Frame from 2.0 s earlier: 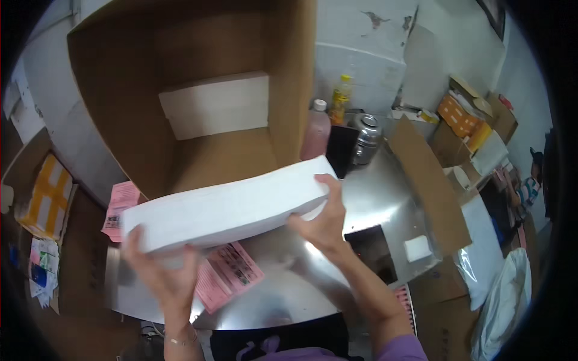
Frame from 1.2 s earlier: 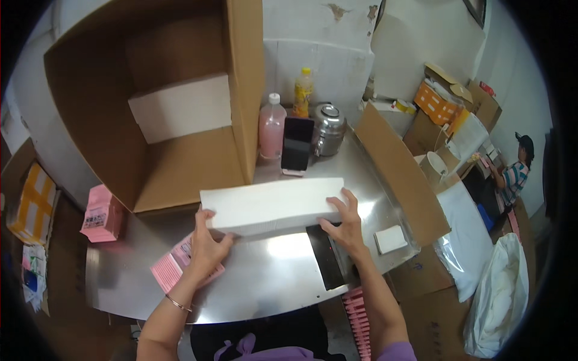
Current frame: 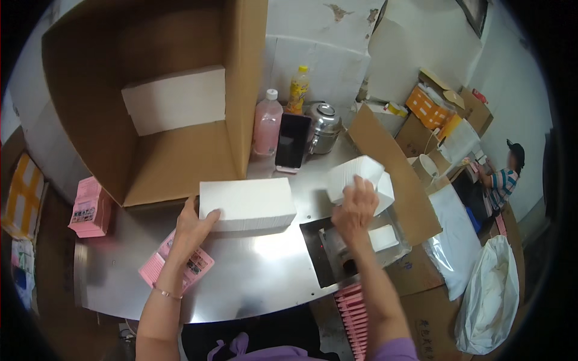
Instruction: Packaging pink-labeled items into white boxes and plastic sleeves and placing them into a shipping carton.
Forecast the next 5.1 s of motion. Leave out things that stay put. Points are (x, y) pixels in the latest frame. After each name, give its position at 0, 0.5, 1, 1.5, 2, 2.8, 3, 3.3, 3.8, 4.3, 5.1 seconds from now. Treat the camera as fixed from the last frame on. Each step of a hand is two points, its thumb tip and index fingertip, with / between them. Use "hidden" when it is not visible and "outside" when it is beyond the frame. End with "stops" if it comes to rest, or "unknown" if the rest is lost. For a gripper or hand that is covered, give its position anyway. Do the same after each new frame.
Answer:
white tissue stack: (247, 204) (233, 199) (274, 193) (322, 167) (343, 152) stops
white tissue stack: (385, 192) (385, 192) (390, 178) (387, 207) (380, 214) stops
white tissue stack: (353, 178) (356, 186) (356, 186) (360, 197) (368, 193) stops
white tissue stack: hidden (270, 196) (327, 181) (339, 183) (356, 173) stops
thin white tissue bundle: (382, 238) (382, 238) (382, 238) (382, 238) (380, 245) hidden hidden hidden (276, 289) hidden hidden
pink printed plastic sleeve: (177, 264) (177, 264) (177, 264) (177, 264) (177, 264) (191, 252) (195, 256) (237, 259) (285, 270) (315, 243) hidden
stack of pink printed sleeves: (89, 206) (89, 206) (89, 206) (89, 206) (89, 206) (89, 206) (89, 206) (89, 206) (89, 206) (89, 206) (102, 217)
left hand: (215, 211)/(194, 189) (254, 208)/(205, 185) (275, 189)/(275, 189) (311, 160)/(306, 164) (325, 203)/(321, 191) (195, 268)/(178, 248) (196, 268)/(180, 253) (243, 275)/(228, 259) (270, 291)/(277, 262) (249, 307)/(251, 292) (114, 222)/(83, 200)
right hand: (340, 206)/(345, 188) (266, 221)/(278, 199) (359, 193)/(371, 182) (393, 226)/(381, 217) (348, 261)/(366, 249) (377, 211)/(382, 200) (376, 209)/(380, 199) (379, 210)/(381, 202) (278, 307)/(274, 294) (319, 253)/(325, 256) (302, 270)/(299, 265)

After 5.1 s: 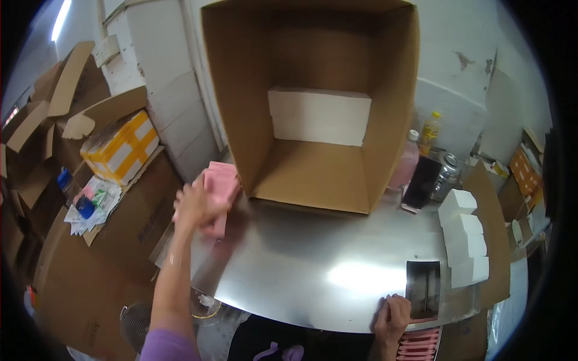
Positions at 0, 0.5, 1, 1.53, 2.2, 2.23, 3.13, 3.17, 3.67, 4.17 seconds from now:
stack of pink printed sleeves: (217, 197) (318, 275) (321, 281) (323, 264) (323, 264) (323, 264) (330, 262) stops
pink printed plastic sleeve: hidden hidden hidden hidden hidden hidden hidden hidden (368, 295) (382, 286)
left hand: (229, 206)/(200, 175) (312, 256)/(292, 231) (320, 259)/(313, 255) (310, 325)/(315, 305) (204, 293)/(201, 291) (222, 296)/(220, 291) (296, 265)/(300, 258) (297, 262)/(302, 257) (359, 306)/(360, 302) (368, 321)/(380, 290)
right hand: (390, 303)/(390, 298) (325, 291)/(333, 282) (348, 293)/(351, 296) (311, 323)/(309, 322) (359, 307)/(363, 295) (354, 302)/(361, 288) (454, 281)/(467, 276) (456, 280)/(467, 276) (464, 281)/(468, 277) (370, 302)/(373, 291)

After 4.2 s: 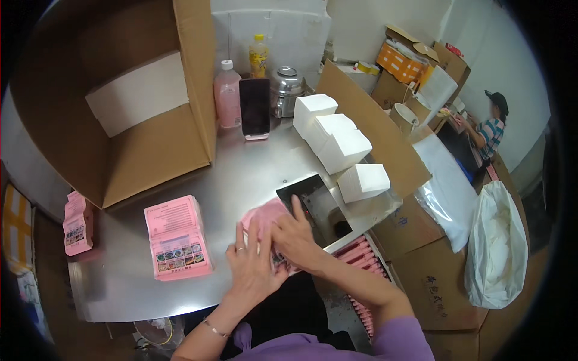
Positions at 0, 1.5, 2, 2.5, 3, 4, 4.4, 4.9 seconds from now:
pink printed plastic sleeve: (267, 227) (303, 211) (328, 216) hidden hidden hidden hidden hidden
pink printed plastic sleeve: hidden hidden (205, 228) (277, 248) (276, 230) (283, 240) (274, 237) (301, 212)
thin white tissue bundle: hidden hidden hidden hidden hidden (356, 177) (269, 266) hidden
left hand: (280, 267)/(266, 233) (235, 278)/(244, 261) (207, 265)/(207, 251) (274, 269)/(271, 259) (278, 260)/(263, 227) (292, 271)/(273, 250) (267, 273)/(265, 236) (215, 274)/(222, 262)
right hand: (268, 248)/(262, 236) (311, 220)/(315, 223) (357, 182)/(361, 175) (366, 186)/(366, 171) (268, 253)/(263, 240) (358, 187)/(358, 177) (285, 273)/(275, 259) (314, 221)/(317, 218)

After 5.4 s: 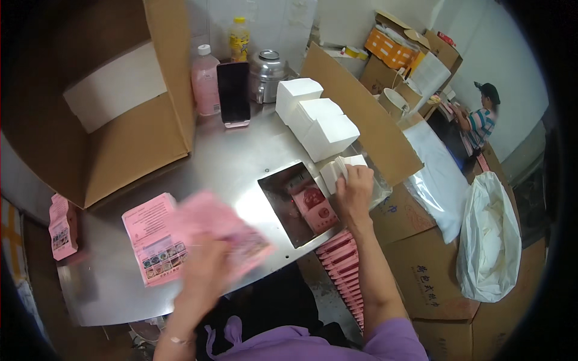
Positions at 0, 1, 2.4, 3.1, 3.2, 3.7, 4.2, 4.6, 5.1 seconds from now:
pink printed plastic sleeve: (221, 236) (259, 236) (314, 204) hidden hidden hidden hidden hidden hidden
pink printed plastic sleeve: hidden hidden (189, 232) (252, 224) (253, 213) (251, 234) (259, 229) (287, 203) (314, 206)
left hand: (224, 261)/(226, 252) (271, 256)/(254, 234) (194, 262)/(197, 251) (264, 263)/(249, 228) (272, 254)/(253, 218) (264, 255)/(249, 232) (259, 266)/(255, 229) (217, 275)/(225, 261) (207, 265)/(212, 251)
right hand: (346, 176)/(347, 165) (340, 177)/(344, 174) (338, 179)/(341, 176) (264, 256)/(258, 243) (255, 241)/(252, 228) (340, 183)/(343, 179) (260, 261)/(252, 247) (299, 212)/(302, 213) (338, 184)/(343, 183)

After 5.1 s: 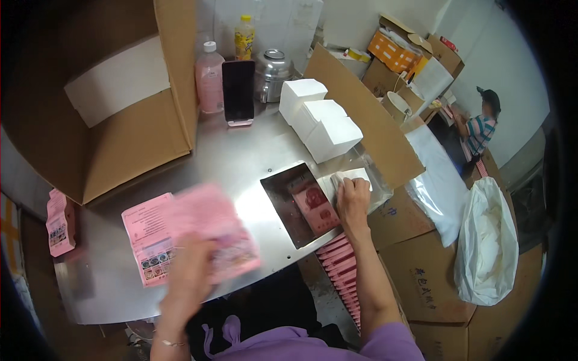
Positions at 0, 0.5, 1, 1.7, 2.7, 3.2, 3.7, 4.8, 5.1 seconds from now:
white tissue stack: (350, 179) (350, 179) (350, 179) (251, 267) hidden hidden hidden hidden hidden
white tissue stack: (335, 139) (335, 139) (335, 139) (335, 139) (342, 159) (347, 169) stops
pink printed plastic sleeve: (213, 233) (265, 240) (246, 234) (256, 235) (314, 208) hidden hidden hidden hidden
pink printed plastic sleeve: hidden hidden hidden hidden hidden (245, 237) (258, 229) (264, 235) (265, 236)
thin white tissue bundle: hidden (345, 181) (251, 224) hidden hidden hidden hidden hidden hidden
thin white tissue bundle: hidden hidden hidden hidden hidden (347, 159) (256, 264) hidden hidden
left hand: (207, 265)/(213, 251) (258, 264)/(261, 253) (260, 256)/(247, 222) (253, 267)/(243, 231) (153, 257)/(150, 248) (252, 254)/(244, 250) (253, 262)/(245, 233) (266, 253)/(254, 240) (264, 252)/(252, 240)
right hand: (340, 185)/(344, 185) (342, 192)/(341, 178) (269, 238)/(266, 227) (255, 279)/(248, 267) (331, 170)/(343, 154) (348, 168)/(350, 163) (268, 269)/(257, 256) (350, 169)/(351, 161) (352, 172)/(351, 161)

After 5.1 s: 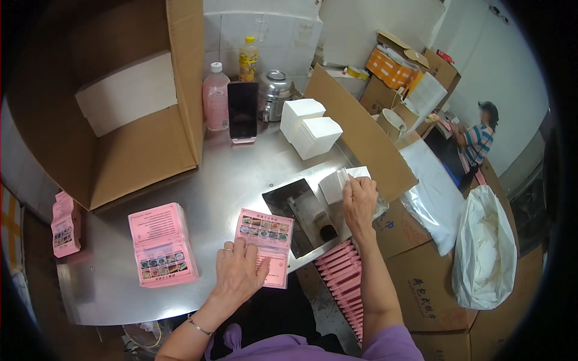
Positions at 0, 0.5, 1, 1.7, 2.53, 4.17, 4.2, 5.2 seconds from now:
pink printed plastic sleeve: (265, 246) (264, 236) (304, 213) hidden hidden hidden hidden hidden
pink printed plastic sleeve: hidden hidden hidden (251, 234) (256, 245) hidden hidden hidden
pink printed plastic sleeve: hidden hidden hidden hidden hidden (253, 234) (256, 233) (274, 246)
left hand: (264, 262)/(253, 250) (261, 268)/(259, 229) (156, 266)/(153, 257) (258, 276)/(246, 236) (265, 268)/(254, 246) (260, 273)/(247, 237) (265, 270)/(252, 234) (270, 267)/(260, 245)
right hand: (348, 186)/(348, 176) (260, 248)/(255, 235) (332, 191)/(335, 182) (264, 268)/(255, 253) (343, 187)/(344, 181) (261, 268)/(253, 254) (262, 258)/(256, 243) (344, 196)/(344, 182)

